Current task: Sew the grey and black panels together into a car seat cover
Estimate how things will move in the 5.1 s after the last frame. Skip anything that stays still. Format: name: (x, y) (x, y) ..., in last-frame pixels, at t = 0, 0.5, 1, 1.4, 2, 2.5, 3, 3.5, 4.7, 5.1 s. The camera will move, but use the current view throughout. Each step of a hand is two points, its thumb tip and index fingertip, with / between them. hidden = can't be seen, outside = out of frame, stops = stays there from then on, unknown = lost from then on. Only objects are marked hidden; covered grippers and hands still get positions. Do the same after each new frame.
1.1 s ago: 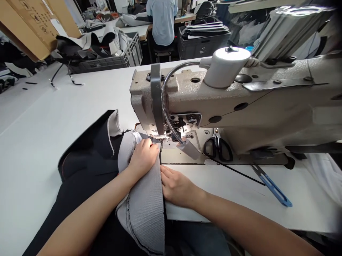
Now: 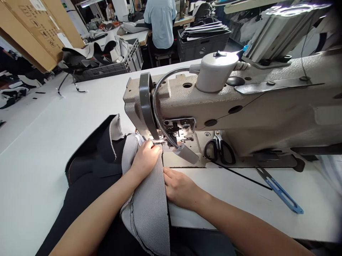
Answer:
black and grey seat cover with orange stripe: (118, 196) (118, 196) (117, 197) (117, 198) (117, 193) (118, 202) (120, 197) (118, 190) (115, 176) (115, 169)
left hand: (157, 149)/(155, 154) (158, 150)/(159, 153) (155, 151)/(159, 154) (157, 153)/(160, 157) (171, 167)/(164, 171) (160, 174)/(158, 152) unknown
right hand: (163, 180)/(162, 186) (163, 180)/(161, 184) (163, 179)/(161, 182) (163, 181)/(162, 185) (164, 192)/(165, 197) (163, 197)/(158, 194) (165, 195)/(157, 183) (165, 190)/(159, 184) (168, 175)/(161, 174) (227, 190)/(228, 175)

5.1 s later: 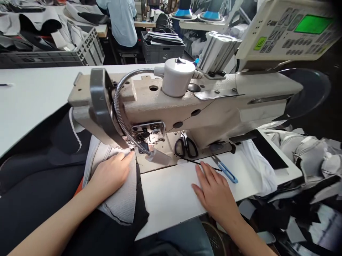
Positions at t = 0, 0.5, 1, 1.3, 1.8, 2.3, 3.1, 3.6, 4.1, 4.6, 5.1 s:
black and grey seat cover with orange stripe: (69, 196) (56, 221) (55, 217) (58, 213) (60, 210) (59, 204) (64, 193) (47, 219) (51, 222) (50, 222) (58, 214)
white strip with black edge: (200, 167) (170, 230) (129, 179) (131, 180) (130, 181) (132, 176) (132, 166) (135, 163) (134, 164) (131, 162) (131, 163)
left hand: (122, 164)/(129, 157) (128, 170)/(132, 164) (126, 170)/(129, 168) (125, 169)/(130, 159) (125, 171)/(130, 159) (127, 167)/(130, 160) (126, 164)/(128, 160) (118, 184)/(119, 170) (121, 188)/(129, 184) (125, 187)/(129, 185) (120, 186)/(133, 173)
right hand: (194, 183)/(194, 169) (169, 225)/(160, 228) (137, 184)/(132, 186) (135, 193)/(133, 197) (138, 194)/(131, 195) (138, 187)/(133, 189) (140, 182)/(140, 184) (124, 186)/(134, 187) (146, 178)/(142, 176) (136, 176)/(142, 182) (134, 201)/(127, 203)

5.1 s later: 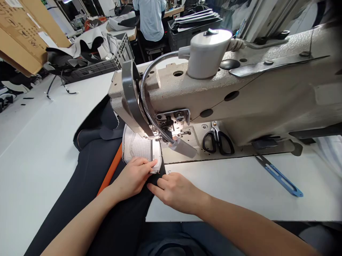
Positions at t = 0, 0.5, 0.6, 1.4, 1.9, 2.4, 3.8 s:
black and grey seat cover with orange stripe: (106, 181) (105, 176) (105, 173) (103, 163) (98, 169) (100, 160) (102, 162)
white strip with black edge: (157, 152) (156, 148) (156, 145) (156, 144) (156, 146) hidden hidden
left hand: (147, 171)/(159, 161) (151, 160)/(159, 154) (151, 157)/(157, 152) (150, 148)/(151, 149) (148, 150)/(153, 151) (150, 144)/(154, 144) (151, 140)/(153, 142)
right hand: (159, 186)/(154, 187) (163, 176)/(152, 172) (165, 174)/(153, 169) (128, 183)/(121, 180) (142, 184)/(136, 181) (146, 171)/(138, 167) (163, 151)/(159, 146)

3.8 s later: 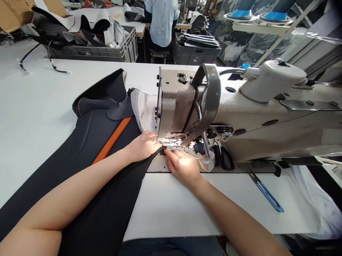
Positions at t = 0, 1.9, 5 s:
black and grey seat cover with orange stripe: (99, 162) outside outside
left hand: (160, 145)/(159, 146) (128, 238)/(137, 199) (57, 242)/outside
right hand: (170, 158)/(164, 151) (135, 177)/(138, 148) (50, 220)/(72, 214)

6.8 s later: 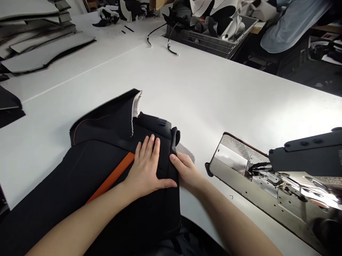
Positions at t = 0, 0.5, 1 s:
black and grey seat cover with orange stripe: (110, 185) (113, 181) (122, 183)
left hand: (175, 181)/(159, 138) (174, 185)/(160, 138) (184, 173)/(180, 148)
right hand: (170, 154)/(171, 165) (171, 155)/(168, 164) (180, 143)/(179, 141)

